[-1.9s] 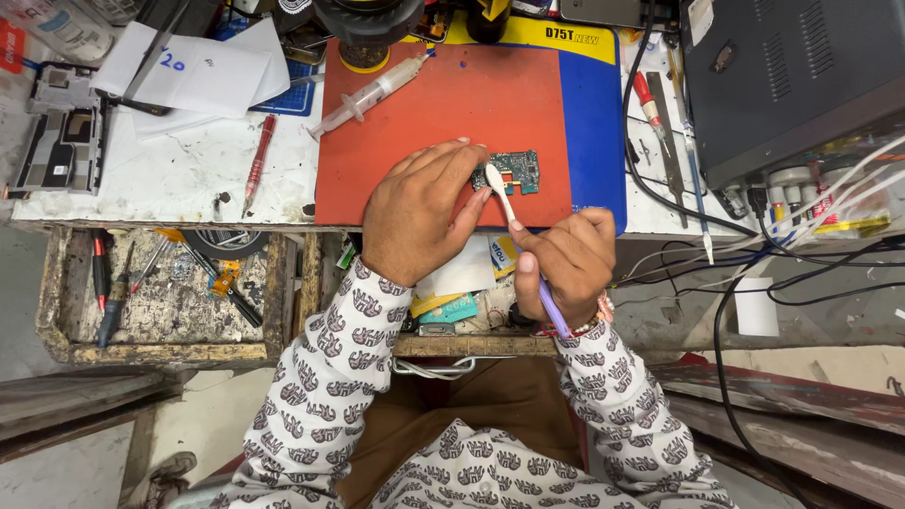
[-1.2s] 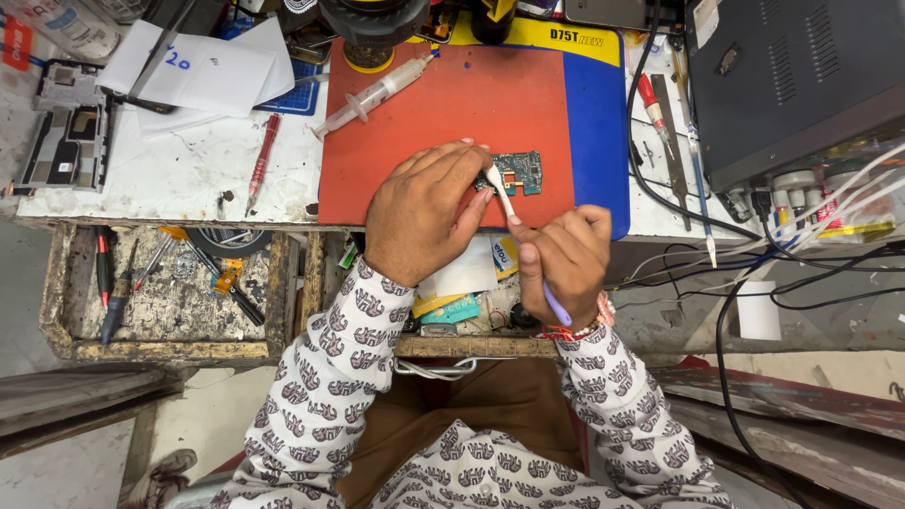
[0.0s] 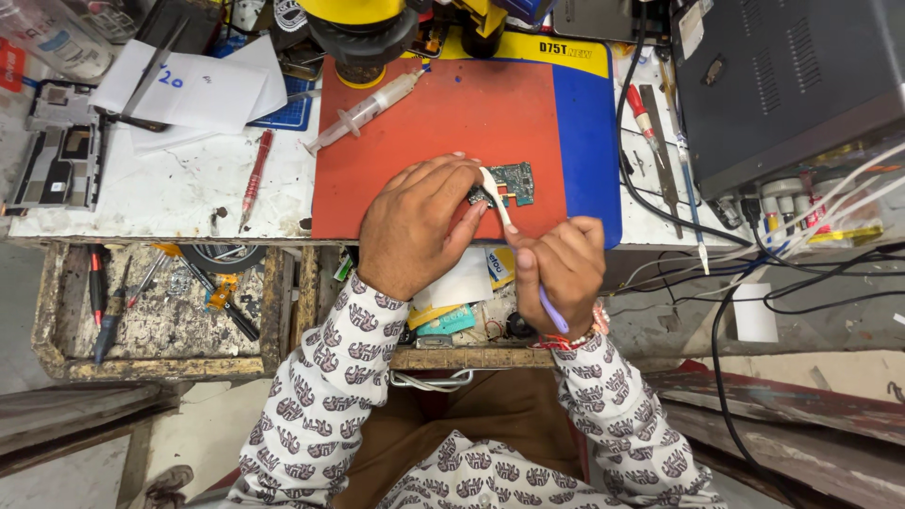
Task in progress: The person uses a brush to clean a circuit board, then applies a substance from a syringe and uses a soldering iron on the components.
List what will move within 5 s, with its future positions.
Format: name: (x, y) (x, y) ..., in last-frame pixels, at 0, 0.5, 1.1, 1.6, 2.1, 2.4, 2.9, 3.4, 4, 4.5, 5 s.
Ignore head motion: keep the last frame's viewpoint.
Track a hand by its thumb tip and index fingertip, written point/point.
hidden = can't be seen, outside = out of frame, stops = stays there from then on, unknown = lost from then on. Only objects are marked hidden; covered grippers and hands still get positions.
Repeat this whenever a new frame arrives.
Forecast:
right hand: (523, 242)/(514, 240) (510, 249)/(507, 241) (500, 256)/(508, 252) (516, 256)/(512, 251) (524, 256)/(513, 250) (517, 258)/(509, 249) (509, 251)/(506, 246) (516, 253)/(510, 247) (527, 259)/(517, 255) (532, 253)/(533, 266) (520, 241)/(530, 252)

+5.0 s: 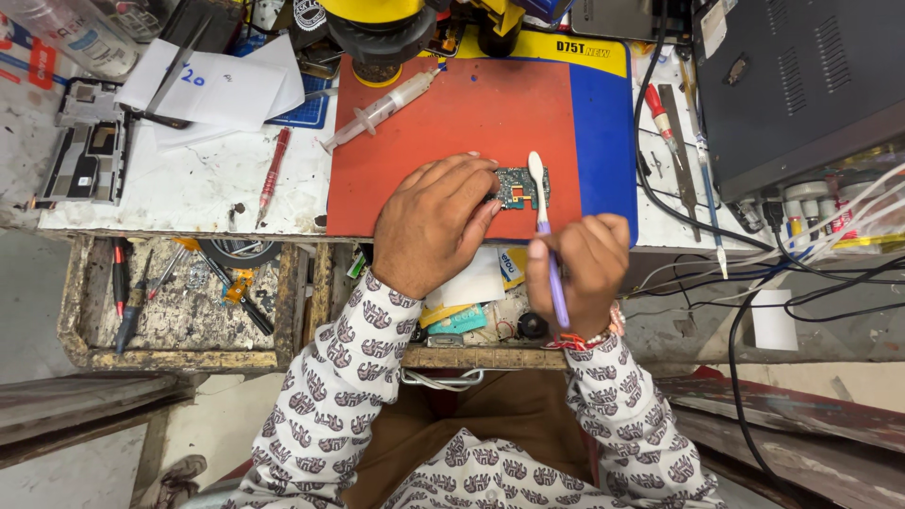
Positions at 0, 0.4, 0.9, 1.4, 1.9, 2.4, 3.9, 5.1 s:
purple and white toothbrush: (546, 239) (538, 258) (530, 256) (561, 241) (558, 236) (561, 236) (559, 239) (543, 165)
small green circuit board: (519, 188) (517, 186) (521, 184) (519, 182) (567, 184) (664, 106) (619, 197) (602, 225)
left hand: (496, 208)/(489, 187) (496, 208)/(489, 184) (489, 214)/(509, 181) (498, 200)/(489, 175) (524, 174)/(513, 170) (607, 77)/(588, 64) (578, 181)/(589, 148) (506, 182)/(617, 224)
right hand: (537, 239)/(548, 251) (534, 256)/(544, 278) (522, 243)/(525, 235) (558, 229)/(560, 221) (551, 221)/(554, 211) (552, 222)/(556, 214) (547, 223)/(555, 209) (541, 224)/(555, 220)

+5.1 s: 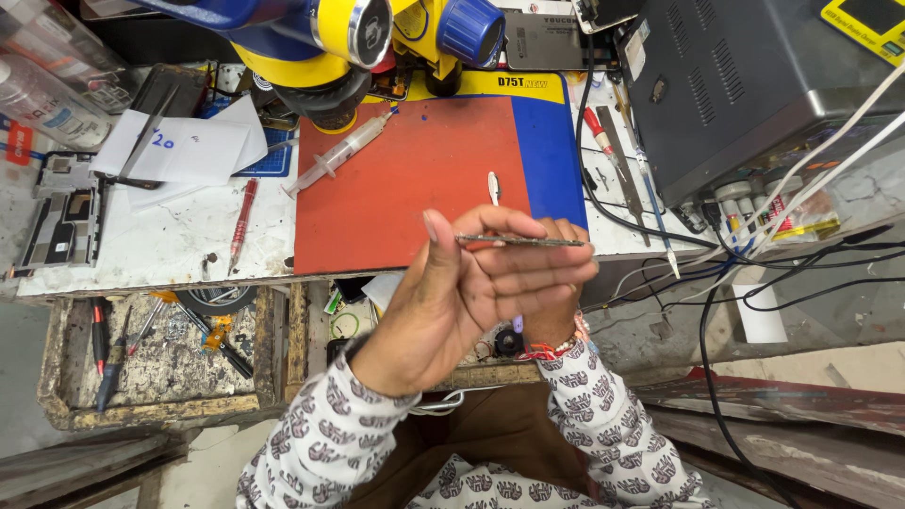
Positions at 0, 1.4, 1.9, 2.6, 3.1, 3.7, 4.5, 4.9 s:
purple and white toothbrush: (493, 191) (509, 252) (513, 297) (516, 239) (541, 237) (542, 246) (569, 267) (576, 260)
small green circuit board: (520, 240) (445, 191) (547, 231) (494, 150) (488, 150) (482, 155) (489, 170) (503, 191)
left hand: (428, 212)/(540, 238) (382, 164)/(446, 167) (616, 228)/(524, 355) (531, 176)/(492, 134) (519, 168)/(481, 106) (520, 187)/(477, 80) (432, 123)/(507, 147) (440, 153)/(479, 177)
right hand: (499, 244)/(511, 239) (501, 236)/(508, 232) (485, 256)/(512, 242) (504, 222)/(521, 251) (535, 232)/(545, 237) (536, 241)/(531, 217) (555, 251)/(591, 238) (566, 248)/(590, 218)

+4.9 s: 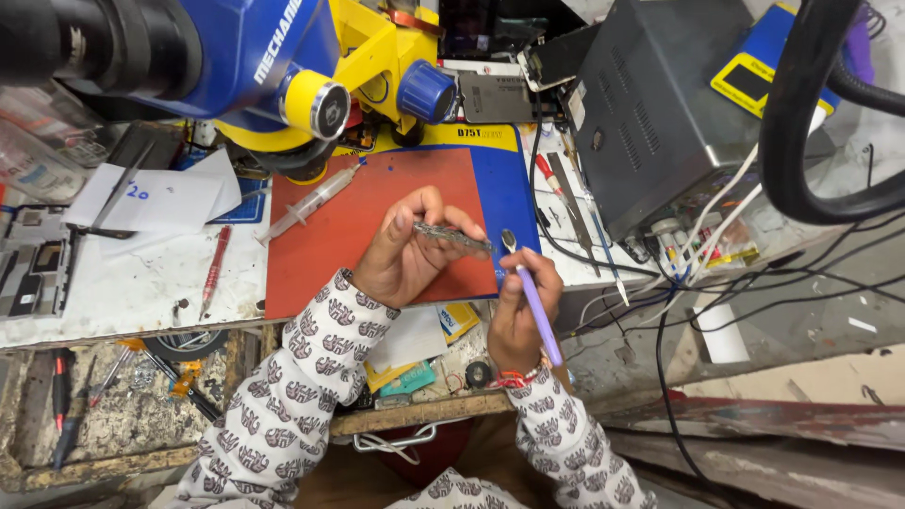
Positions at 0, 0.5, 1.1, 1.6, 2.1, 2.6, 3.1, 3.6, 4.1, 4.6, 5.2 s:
purple and white toothbrush: (529, 287) (486, 209) (529, 169) stops
small green circuit board: (451, 236) (467, 267) (505, 235) (513, 190) (444, 186) (456, 240) (443, 240) stops
purple soldering iron: (858, 45) (858, 45) (858, 45) (858, 45) (858, 45) hidden hidden hidden (860, 60) (556, 344) (378, 391)
left hand: (398, 209)/(433, 225) (428, 228)/(444, 256) (529, 208)/(510, 209) (495, 173)/(483, 185) (427, 184)/(444, 190) (413, 252)/(443, 220) (442, 280)/(456, 214) (429, 273)/(419, 222) (422, 270)/(417, 231) (425, 273)/(420, 234) (418, 274)/(426, 239)
right hand: (510, 279)/(530, 253) (495, 231)/(506, 197) (564, 376)/(568, 358) (584, 360)/(568, 353) (602, 343)/(590, 316) (532, 352)/(534, 316) (489, 473)/(479, 359) (749, 175)/(860, 146) (842, 127)/(842, 136) (609, 395)/(611, 379) (451, 416)/(437, 384)

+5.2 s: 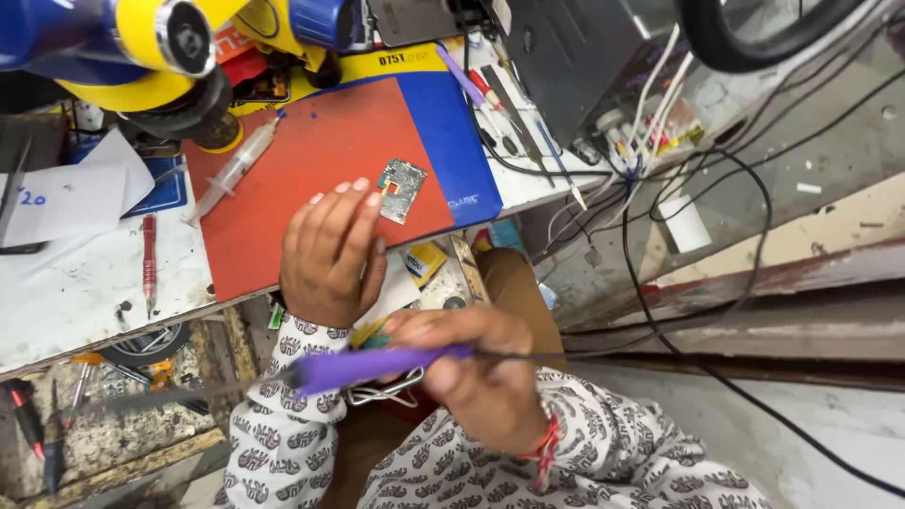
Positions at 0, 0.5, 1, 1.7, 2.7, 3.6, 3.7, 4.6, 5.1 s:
purple soldering iron: (332, 372) (317, 440) outside (400, 323) (478, 317) (516, 166) (494, 146) (485, 145) (486, 148)
clear plastic syringe: (233, 170) (233, 170) (233, 170) (233, 170) (204, 198) (340, 158) (349, 130) (383, 202) (336, 279)
left hand: (379, 236)/(377, 193) (654, 227)/(702, 202) (619, 223)/(647, 204) (590, 309)/(619, 276) (209, 204)/(174, 191) (312, 196)/(314, 176) (324, 193)/(326, 160) (325, 237)/(361, 177) (386, 304)/(373, 235)
right hand: (442, 374)/(421, 345) outside (294, 499)/(251, 487) (496, 364)/(484, 348) (530, 320)/(528, 314) (545, 181)/(543, 170) (526, 161)/(524, 141) (522, 166)/(518, 147) (520, 165)/(513, 146)

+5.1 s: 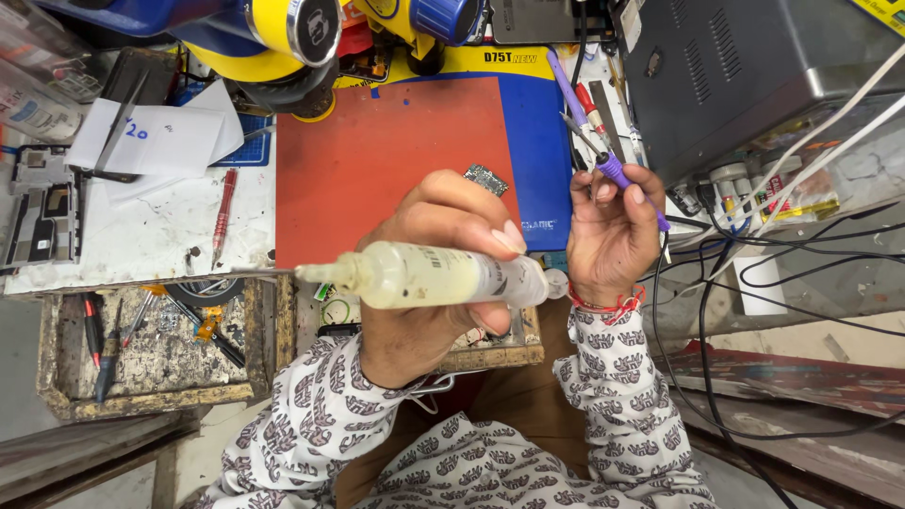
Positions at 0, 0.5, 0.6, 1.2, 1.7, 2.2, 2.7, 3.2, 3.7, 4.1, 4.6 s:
small green circuit board: (484, 182) (484, 182) (484, 182) (484, 182) (484, 182) (484, 182) (484, 182) (482, 198) (477, 193) (491, 203) (491, 203)
purple soldering iron: (612, 170) (609, 169) (609, 169) (611, 171) (613, 171) (614, 174) (590, 166) (540, 147) (513, 177) (556, 195) (585, 223)
clear plastic syringe: (445, 277) (526, 249) (537, 277) (560, 357) (466, 264) (479, 239) (398, 249) (384, 276) (351, 328) (373, 343) (519, 240)
left hand: (512, 328)/(505, 247) (516, 328)/(552, 307) (505, 376)/(558, 357) outside/(574, 484) (449, 266)/(537, 243) (495, 363)/(511, 262) (366, 344)/(401, 265) (365, 382)/(396, 299) (355, 460)/(406, 316) (341, 393)/(421, 301) (393, 219)/(454, 205)
right hand: (636, 193)/(634, 171) (635, 192)/(632, 173) (634, 193)/(629, 171) (634, 194)/(632, 172) (640, 193)/(635, 174) (635, 192)/(631, 167) (593, 185)/(591, 150) (478, 213)/(510, 146) (466, 244)/(485, 185) (594, 212)/(571, 183) (578, 218)/(581, 215)

